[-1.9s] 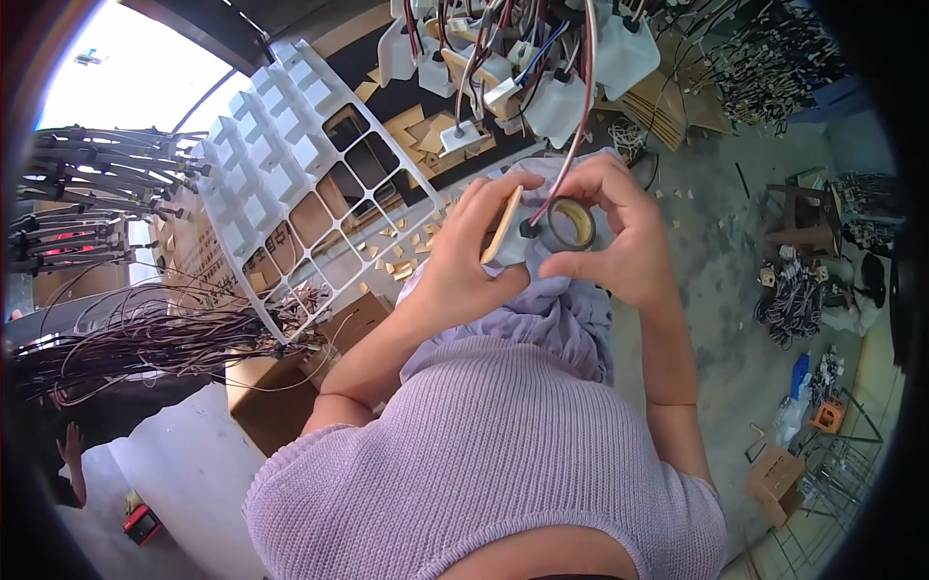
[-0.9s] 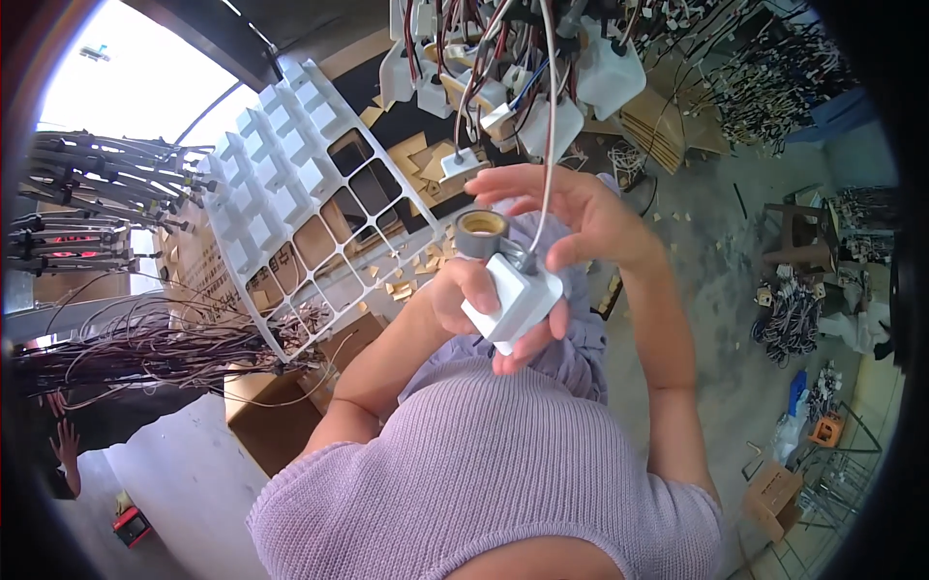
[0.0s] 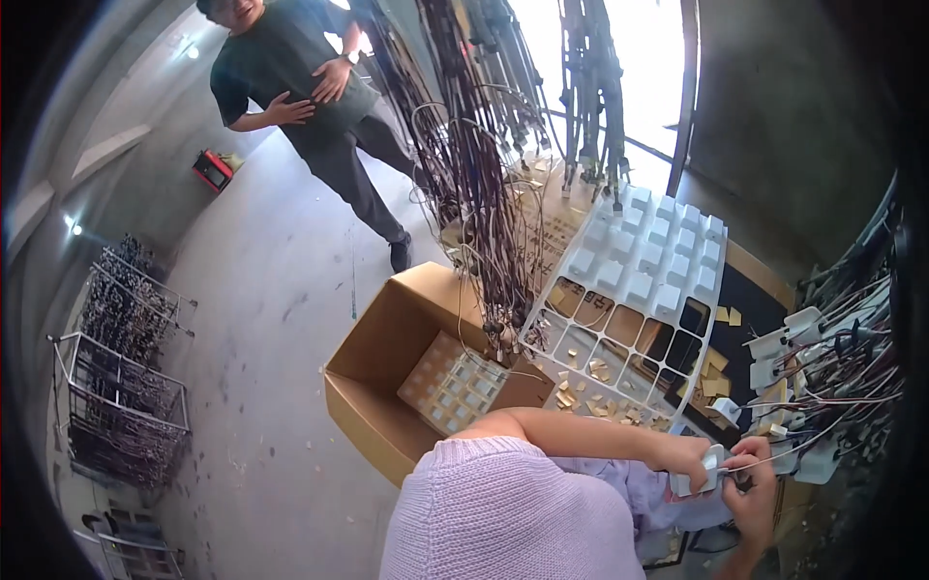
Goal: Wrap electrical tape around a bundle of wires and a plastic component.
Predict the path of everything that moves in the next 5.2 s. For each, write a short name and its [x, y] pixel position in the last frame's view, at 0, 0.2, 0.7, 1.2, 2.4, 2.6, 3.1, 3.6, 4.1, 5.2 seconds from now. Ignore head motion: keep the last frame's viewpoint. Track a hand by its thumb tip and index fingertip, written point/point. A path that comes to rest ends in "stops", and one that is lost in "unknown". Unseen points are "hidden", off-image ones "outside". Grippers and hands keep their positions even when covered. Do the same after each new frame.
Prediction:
gray electrical tape roll: [743, 480] [735, 481] [722, 490] [746, 503] [718, 490] [718, 471] hidden hidden hidden hidden
white plastic housing with wires: [700, 471] [716, 449] [739, 511] [796, 508] [771, 531] [767, 499] [717, 518] [667, 530] hidden hidden
left hand: [692, 493]/[704, 491] [707, 465]/[723, 438] [692, 486]/[713, 531] [703, 484]/[713, 497] [707, 475]/[692, 498] [703, 466]/[706, 465] [681, 479]/[687, 481] [687, 500]/[687, 506] [649, 441]/[648, 433] [711, 486]/[727, 472]
right hand: [725, 481]/[730, 467] [720, 481]/[732, 463] [709, 548]/[723, 469] [738, 510]/[736, 478] [698, 505]/[718, 463] [722, 486]/[725, 466] [702, 486]/[716, 469] [696, 482]/[708, 474] [700, 567]/[702, 566] outside/[738, 545]

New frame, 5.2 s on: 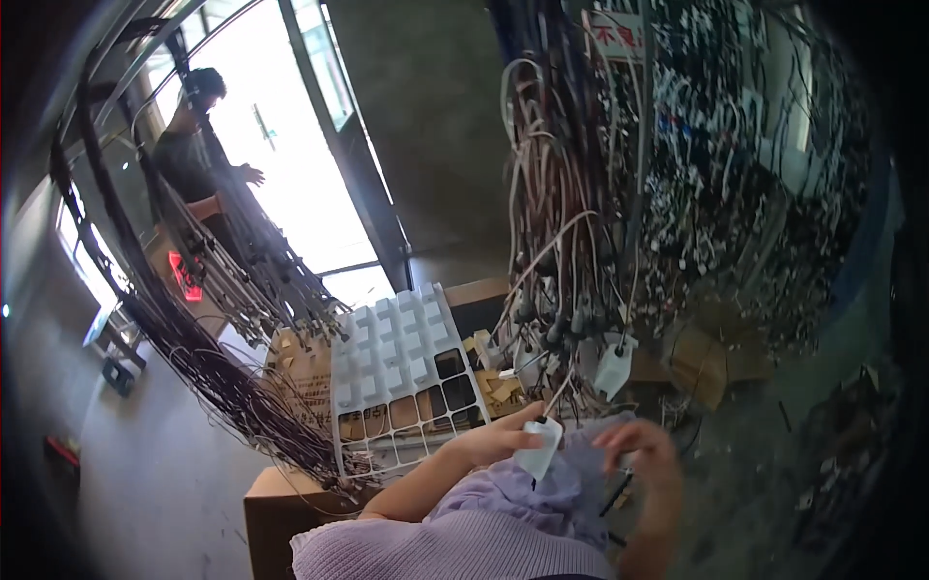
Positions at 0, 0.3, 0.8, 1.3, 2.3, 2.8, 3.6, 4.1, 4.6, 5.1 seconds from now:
gray electrical tape roll: hidden hidden hidden hidden hidden hidden [586, 416] [564, 431] [543, 441] [532, 438]
white plastic housing with wires: [539, 447] [540, 445] [537, 430] [500, 470] [536, 478] [534, 450] [529, 410] [532, 434] [533, 416] [519, 481]
left hand: [540, 441]/[557, 420] [529, 457]/[558, 432] [535, 448]/[564, 420] [486, 495]/[530, 461] [515, 450]/[527, 463] [548, 436]/[554, 437] [549, 432]/[540, 382] [538, 453]/[550, 406] [539, 428]/[539, 387] [492, 476]/[550, 503]
right hand: [637, 466]/[611, 443] [742, 520]/[723, 535] [750, 538]/[759, 548] [658, 448]/[646, 448] [567, 429]/[541, 424] [570, 381]/[543, 377] [573, 428]/[585, 393] [548, 459]/[559, 413] [527, 459]/[551, 397] [548, 474]/[512, 434]

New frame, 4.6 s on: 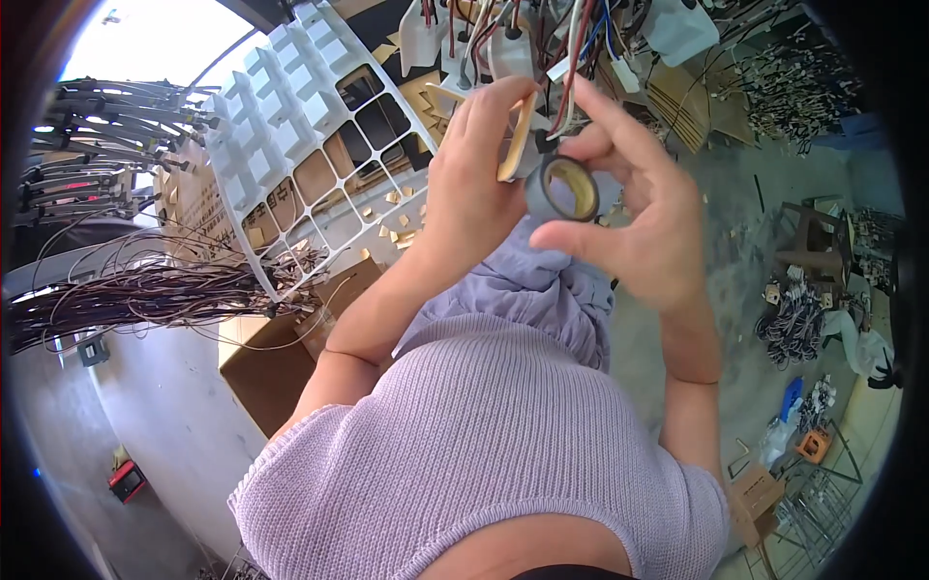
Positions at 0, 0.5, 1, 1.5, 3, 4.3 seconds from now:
gray electrical tape roll: [563, 191] [547, 190] [519, 136] [510, 165] hidden [558, 211]
white plastic housing with wires: [523, 141] [538, 283] [527, 238] [491, 150] [519, 246] [505, 263]
left hand: [533, 161]/[528, 88] [483, 280]/[597, 323] [499, 254]/[590, 248] [533, 172]/[511, 113] [536, 217]/[582, 230] [526, 243]/[538, 239]
right hand: [540, 231]/[564, 105] [584, 261]/[504, 185] [557, 188]/[539, 184] [556, 220]/[532, 176] [552, 199]/[521, 156] [509, 222]/[518, 196]

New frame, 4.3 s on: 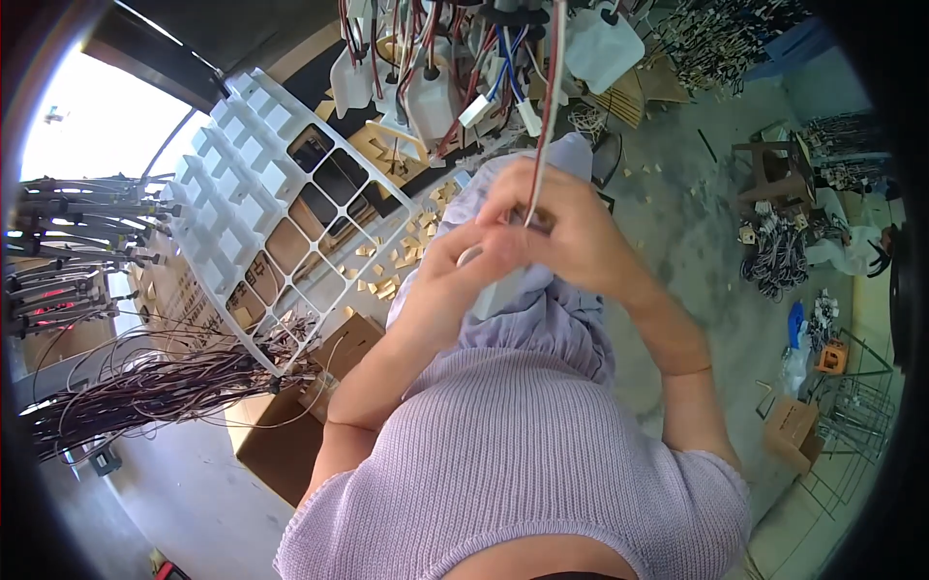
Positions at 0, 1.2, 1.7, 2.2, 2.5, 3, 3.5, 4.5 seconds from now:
gray electrical tape roll: [531, 220] [680, 161] [663, 115] [652, 153] [632, 159] [600, 124] [611, 107] [645, 128]
white plastic housing with wires: hidden [612, 131] [594, 135] [591, 154] [570, 117] [618, 226] [571, 164] [579, 184]
left hand: [509, 258]/[518, 252] [632, 183]/[608, 120] [594, 159]/[588, 88] [591, 192]/[593, 102] [572, 140]/[561, 71] [564, 236]/[669, 272] [576, 184]/[613, 173] [559, 203]/[624, 199]
right hand: [489, 243]/[491, 217] [685, 128]/[660, 131] [644, 151]/[639, 85] [649, 210]/[626, 131] [622, 226]/[600, 72] [642, 197]/[545, 107] [616, 130]/[587, 119] [651, 158]/[592, 123]

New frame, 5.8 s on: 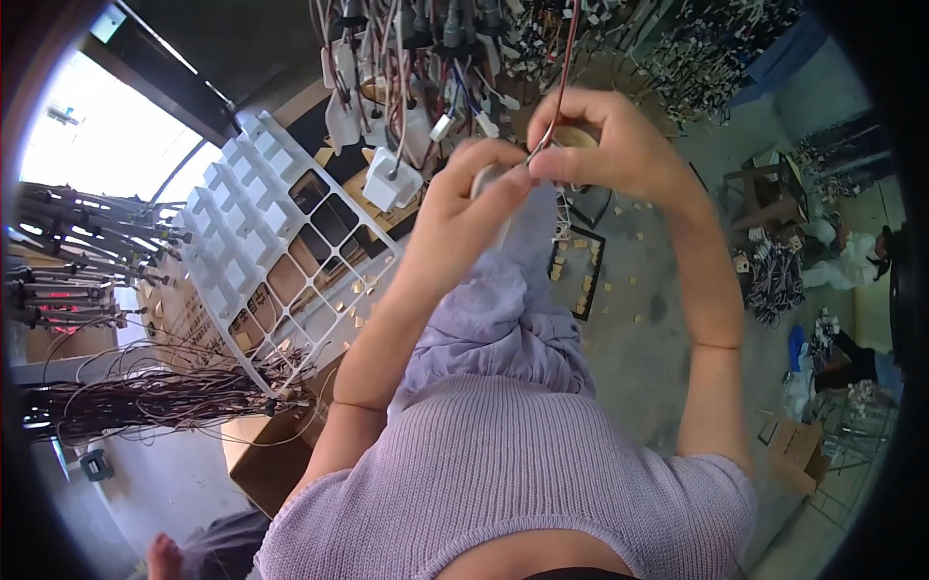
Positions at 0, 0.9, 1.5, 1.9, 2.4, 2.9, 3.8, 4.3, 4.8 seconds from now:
gray electrical tape roll: [572, 144] [622, 296] [517, 172] [457, 117] [484, 192] [472, 232] [418, 226] [478, 199] [473, 232]
white plastic housing with wires: [495, 196] [475, 289] [737, 110] hidden hidden hidden hidden hidden hidden
white plastic housing with wires: hidden hidden [349, 120] [332, 238] [435, 209] [430, 200] [468, 317] [428, 214] [474, 314]
left hand: [522, 180]/[528, 177] [532, 305]/[532, 304] [359, 144]/[313, 125] [364, 245]/[347, 167] [449, 239]/[440, 156] [444, 218]/[425, 153] [410, 338]/[514, 349] [450, 241]/[442, 200] [439, 307]/[516, 301]
right hand: [545, 174]/[527, 145] [589, 304]/[591, 293] [467, 212]/[433, 190] [442, 89]/[436, 117] [474, 232]/[463, 162] [475, 279]/[432, 168] [470, 246]/[450, 264] [454, 239]/[433, 199] [488, 294]/[455, 261]

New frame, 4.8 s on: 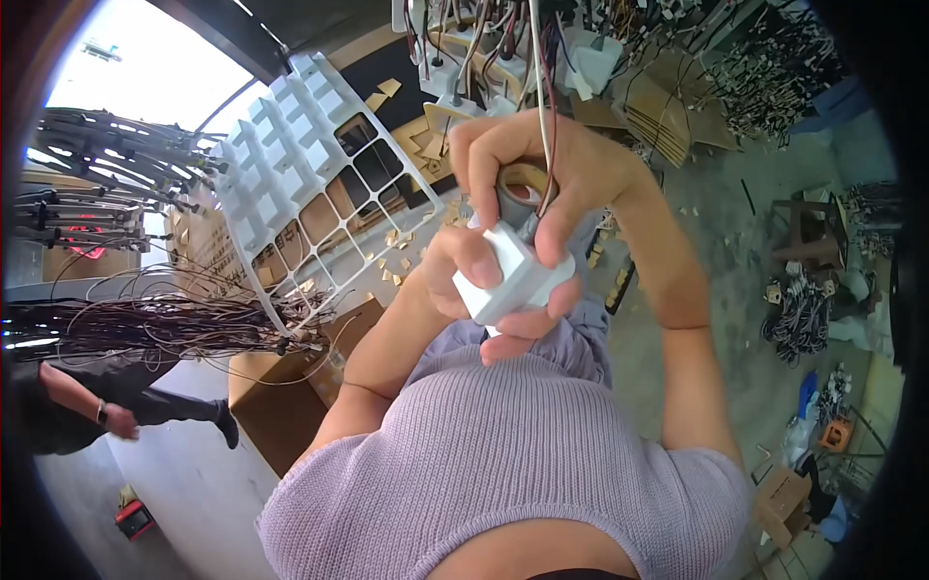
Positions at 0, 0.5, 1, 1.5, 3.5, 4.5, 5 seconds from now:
gray electrical tape roll: [524, 191] [544, 184] [540, 173] [493, 187] hidden hidden [835, 382]
white plastic housing with wires: [512, 275] [495, 212] [480, 212] [467, 195] hidden hidden hidden
left hand: [476, 263]/[559, 270] [495, 182]/[520, 191] [505, 185]/[519, 161] [506, 199]/[496, 171] [357, 142]/[331, 122] [568, 220]/[609, 153] [567, 223]/[583, 164]
right hand: [530, 259]/[501, 218] [532, 184]/[503, 147] [537, 195]/[508, 167] [534, 213]/[521, 172] [548, 206]/[533, 215] [620, 211]/[601, 229] [828, 358]/[869, 422]

